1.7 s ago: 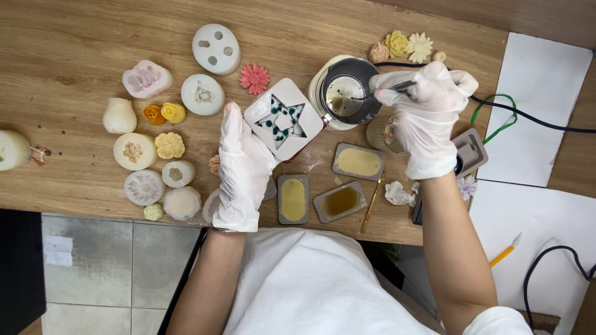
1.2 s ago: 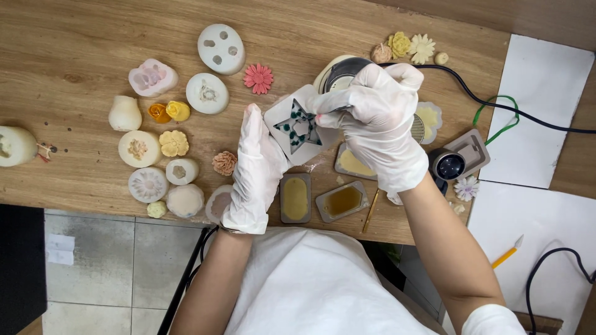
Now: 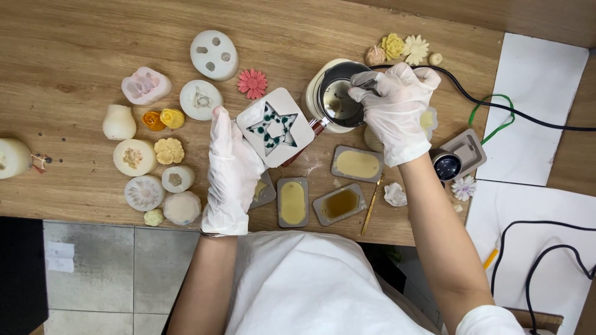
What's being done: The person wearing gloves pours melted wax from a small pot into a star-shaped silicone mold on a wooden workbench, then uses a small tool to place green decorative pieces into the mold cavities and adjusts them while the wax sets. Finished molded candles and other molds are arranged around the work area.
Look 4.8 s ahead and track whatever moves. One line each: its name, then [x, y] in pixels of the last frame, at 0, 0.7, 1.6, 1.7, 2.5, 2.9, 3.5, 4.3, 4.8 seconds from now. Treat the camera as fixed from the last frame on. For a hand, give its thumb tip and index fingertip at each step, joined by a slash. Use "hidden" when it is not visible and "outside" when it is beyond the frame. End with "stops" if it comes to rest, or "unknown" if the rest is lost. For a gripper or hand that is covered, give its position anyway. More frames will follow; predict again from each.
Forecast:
square silicone mold with star cavity: [276, 128] [282, 127] [290, 125] [292, 124] [282, 124] [282, 124] [292, 128] [295, 127] [276, 124]
curved metal tweezers: [363, 87] [359, 93] [319, 117] [360, 96] [365, 92] [364, 91] [322, 121] [357, 111] [362, 107]
left hand: [215, 116]/[236, 103] [224, 113]/[249, 105] [244, 115]/[290, 102] [242, 115]/[284, 100] [220, 116]/[251, 98] [222, 118]/[246, 99] [237, 113]/[278, 102] [241, 111]/[286, 100] [215, 115]/[235, 97]
right hand: [351, 90]/[357, 83] [340, 99]/[353, 97] [303, 106]/[312, 105] [340, 86]/[349, 82] [355, 95]/[359, 89] [355, 97]/[362, 89] [304, 128]/[310, 117] [330, 116]/[344, 97] [354, 111]/[358, 101]

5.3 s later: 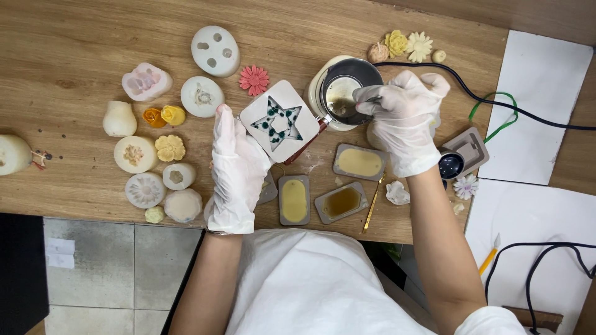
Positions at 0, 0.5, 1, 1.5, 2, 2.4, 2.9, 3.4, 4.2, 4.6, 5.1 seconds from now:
square silicone mold with star cavity: [279, 121] [294, 126] [288, 120] [277, 115] [265, 117] [267, 118] [272, 121] [277, 119] [279, 119] stops
curved metal tweezers: [365, 102] [343, 131] [313, 138] [385, 99] [354, 102] [352, 111] [351, 89] [368, 85] [370, 74] [354, 77] [354, 79]
left hand: [218, 112]/[244, 97] [238, 113]/[272, 99] [241, 114]/[276, 97] [221, 112]/[266, 91] [205, 113]/[233, 91] [202, 114]/[231, 97] [208, 114]/[235, 96] [215, 112]/[255, 95] [217, 112]/[247, 99] [219, 113]/[247, 98] [222, 113]/[243, 97]
right hand: [356, 103]/[359, 97] [330, 130]/[336, 125] [317, 134]/[313, 129] [374, 104]/[383, 96] [350, 104]/[353, 94] [345, 117]/[341, 109] [342, 91]/[345, 85] [360, 83]/[366, 83] [359, 76]/[363, 69] [363, 80]/[359, 83] [353, 87]/[352, 81]

